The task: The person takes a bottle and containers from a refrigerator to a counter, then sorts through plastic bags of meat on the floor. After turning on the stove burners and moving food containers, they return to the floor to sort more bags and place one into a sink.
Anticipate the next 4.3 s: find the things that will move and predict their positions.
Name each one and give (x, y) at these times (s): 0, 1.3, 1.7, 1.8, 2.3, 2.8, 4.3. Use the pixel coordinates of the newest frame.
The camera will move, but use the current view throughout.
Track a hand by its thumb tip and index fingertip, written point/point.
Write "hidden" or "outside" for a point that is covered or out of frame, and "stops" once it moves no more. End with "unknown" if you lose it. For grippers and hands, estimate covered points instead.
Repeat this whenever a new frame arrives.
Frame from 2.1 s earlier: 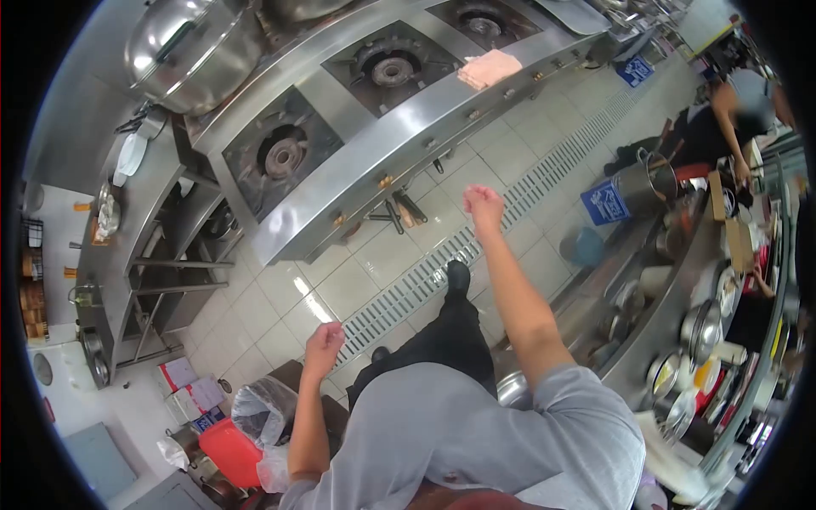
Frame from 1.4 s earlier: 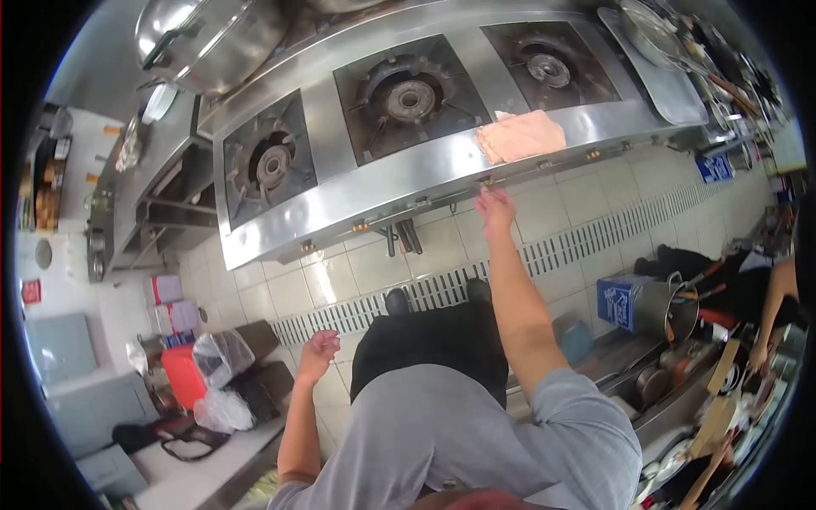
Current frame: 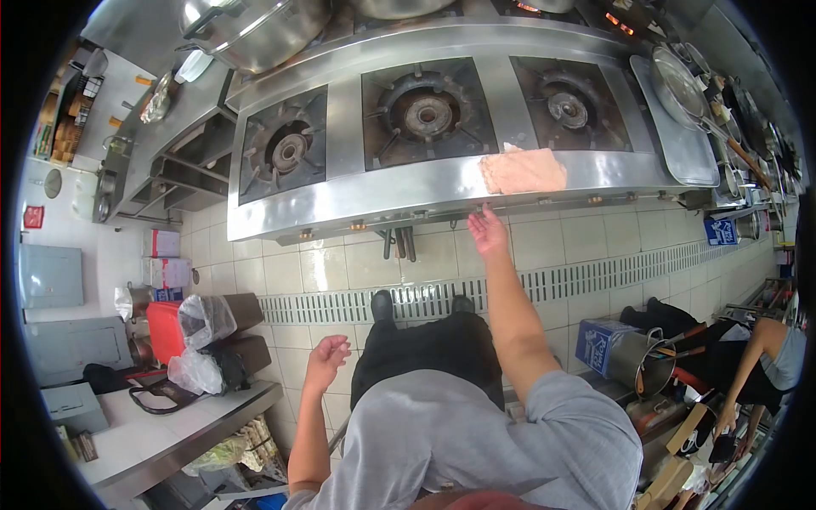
left hand: (344, 346)/(345, 341) (334, 333)/(336, 326) (360, 310)/(361, 305) (384, 308)/(383, 303) (420, 312)/(416, 308) (459, 365)/(459, 367) (404, 372)/(401, 371)
right hand: (487, 205)/(482, 210) (493, 211)/(487, 216) (583, 213)/(579, 216) (606, 209)/(601, 214) (664, 211)/(659, 213) (668, 195)/(663, 195) (597, 199)/(595, 201)

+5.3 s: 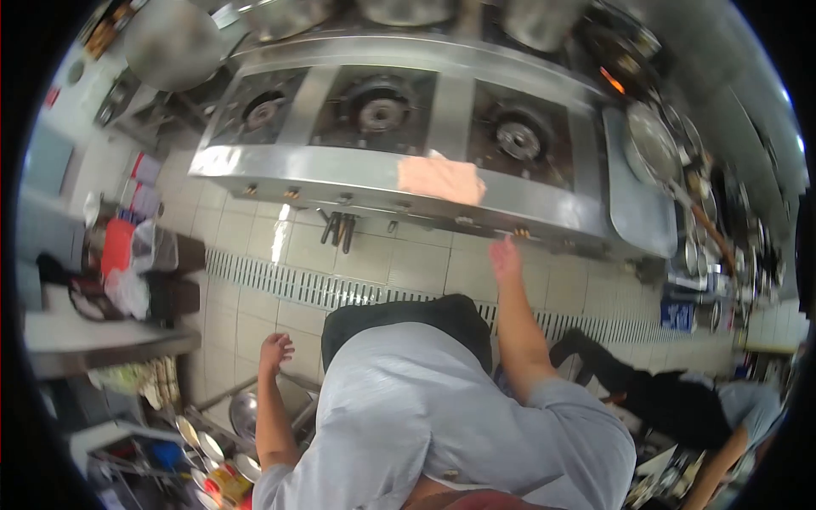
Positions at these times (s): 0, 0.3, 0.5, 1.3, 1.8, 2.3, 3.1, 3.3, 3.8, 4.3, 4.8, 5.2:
left hand: (286, 336)/(287, 336) (277, 323)/(279, 320) (273, 322)/(277, 319) (273, 318)/(278, 315) (274, 315)/(280, 313) (273, 315)/(279, 313) (192, 320)/(197, 317) (177, 312)/(182, 310) (146, 333)/(150, 332) (134, 404)/(138, 405) (144, 446)/(149, 446) (159, 504)/(164, 506)
right hand: (505, 237)/(498, 241) (393, 244)/(396, 245) (312, 225)/(320, 226) (284, 193)/(288, 200) (282, 193)/(286, 199) (284, 193)/(287, 198) (276, 194)/(288, 207) (257, 211)/(271, 223) (160, 262)/(169, 264) (131, 318)/(135, 318) (134, 454)/(136, 451) (154, 492)/(156, 489)

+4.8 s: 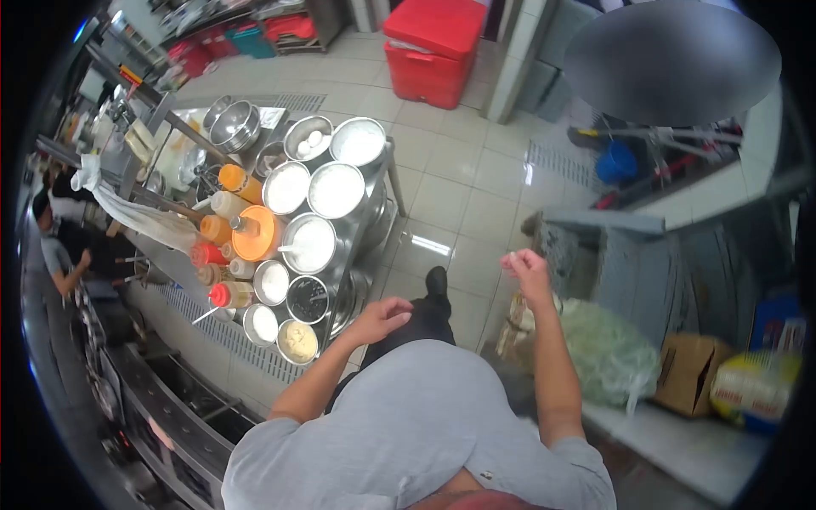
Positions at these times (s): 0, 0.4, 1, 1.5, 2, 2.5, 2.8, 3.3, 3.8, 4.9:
left hand: (408, 315)/(410, 307) (458, 134)/(456, 130) (396, 52)/(390, 50) (315, 27)/(311, 28) (295, 90)/(296, 92) (210, 88)/(212, 92) (187, 77)/(189, 81) (175, 94)/(176, 96) (147, 95)/(146, 99) (124, 101)/(125, 104)
right hand: (511, 257)/(506, 263) (502, 153)/(498, 160) (415, 23)/(403, 18) (374, 3)/(375, 4) outside/(279, 1) (263, 15)/(266, 15) (248, 23)/(251, 22) (182, 40)/(183, 40) (185, 47)/(188, 46) (147, 68)/(149, 67)

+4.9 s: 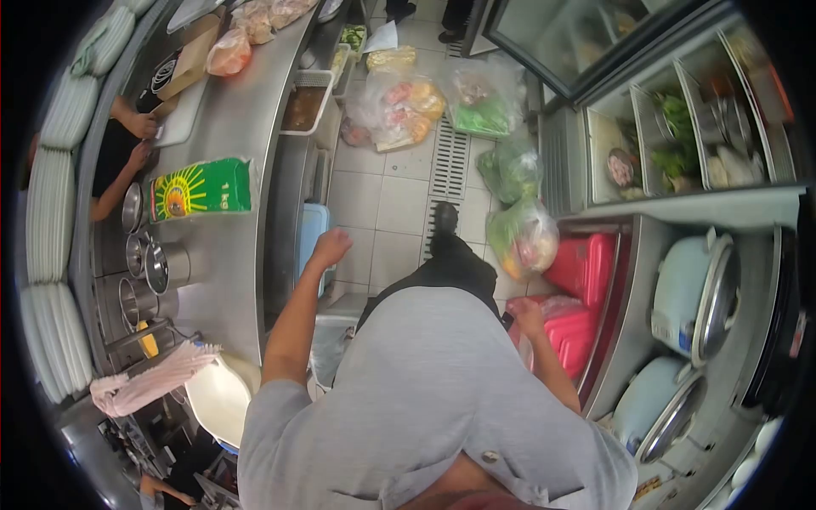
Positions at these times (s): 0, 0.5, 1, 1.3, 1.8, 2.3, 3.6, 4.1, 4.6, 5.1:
large clear plastic bag: (393, 111) (393, 111) (393, 111) (387, 105) (391, 113) (397, 123) (391, 127) (398, 127) (391, 128) (382, 120)
left hand: (349, 241)/(344, 240) (357, 177)/(353, 178) (377, 127)/(372, 128) (381, 128)/(375, 124) (377, 120)/(369, 112) (376, 136)/(376, 136) (410, 154)/(409, 155) (396, 137)/(378, 118) (355, 102)/(355, 105) (344, 85)/(343, 85)
right hand: (511, 305)/(514, 303) (483, 117)/(487, 110) (409, 112)/(414, 101) (380, 113)/(375, 102) (423, 109)/(423, 111) (417, 128)/(413, 123) (403, 106)/(398, 108) (425, 127)/(421, 127) (436, 114)/(430, 111) (429, 94)/(416, 83)

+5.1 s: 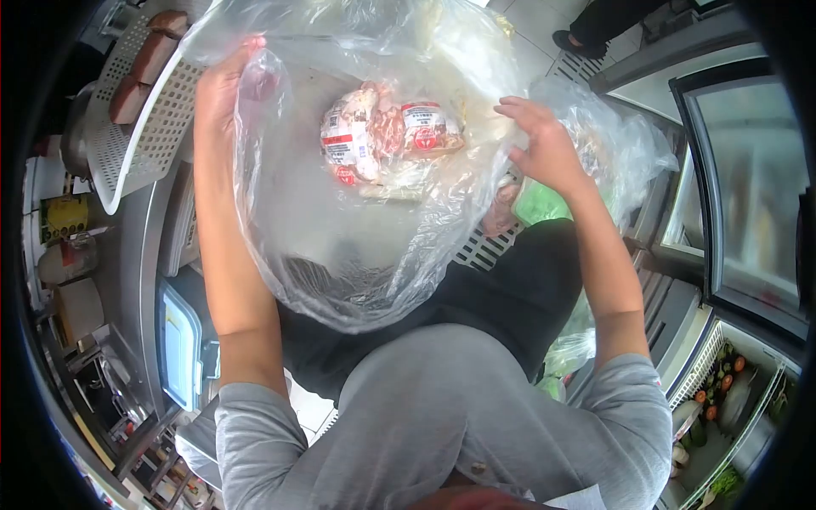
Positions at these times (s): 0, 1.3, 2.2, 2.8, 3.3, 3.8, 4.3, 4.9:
large clear plastic bag: (363, 159) (390, 149) (385, 148) (371, 150) (376, 150) (394, 143) (395, 146) (378, 146)
small bag of pink meat: (500, 209) (500, 209) (474, 196) (466, 168) hidden hidden hidden hidden
meat package with red label: (426, 129) (426, 129) (426, 129) (426, 129) (426, 129) (407, 125) (398, 109) (407, 119)
left hand: (256, 41)/(263, 39) (324, 42)/(330, 42) (353, 37)/(360, 43) (325, 48)/(332, 53) (328, 55)/(332, 63) (345, 58)/(347, 64) (349, 52)/(352, 61) (337, 61)/(337, 66)
right hand: (514, 153)/(497, 108) (469, 148)/(472, 141) (486, 194)/(488, 182) (492, 180)/(480, 157) (411, 142)/(414, 128) (410, 143)/(425, 141) (399, 94)/(401, 92) (418, 127)/(429, 132)

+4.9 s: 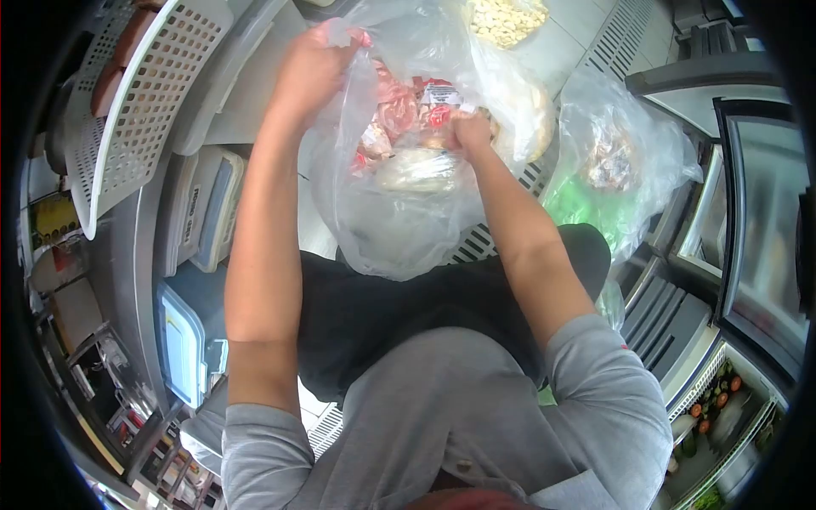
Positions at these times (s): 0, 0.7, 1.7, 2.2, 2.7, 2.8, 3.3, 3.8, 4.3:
large clear plastic bag: (411, 143) (419, 142) (438, 166) (444, 163) (436, 162) (436, 167) (459, 165) (460, 177) (445, 164)
meat package with red label: (437, 105) (455, 114) stops
bag of yellow food: (527, 122) (527, 122) (527, 122) (529, 123) (531, 123) (519, 133) (516, 157) (654, 169) (581, 89)
left hand: (364, 35)/(363, 42) (347, 19)/(354, 28) (381, 36)/(384, 34) (384, 35)/(388, 22) (408, 93)/(409, 88) (412, 132)/(416, 126) (362, 49)/(364, 55) (391, 67)/(385, 80) (369, 19)/(382, 31)
right hand: (444, 112)/(454, 117) (513, 219)/(515, 220) (478, 175)/(480, 160) (516, 106)/(518, 104) (512, 133)/(515, 133) (509, 134)/(514, 136) (542, 123)/(537, 121) (712, 126)/(712, 123) (511, 127)/(539, 91)

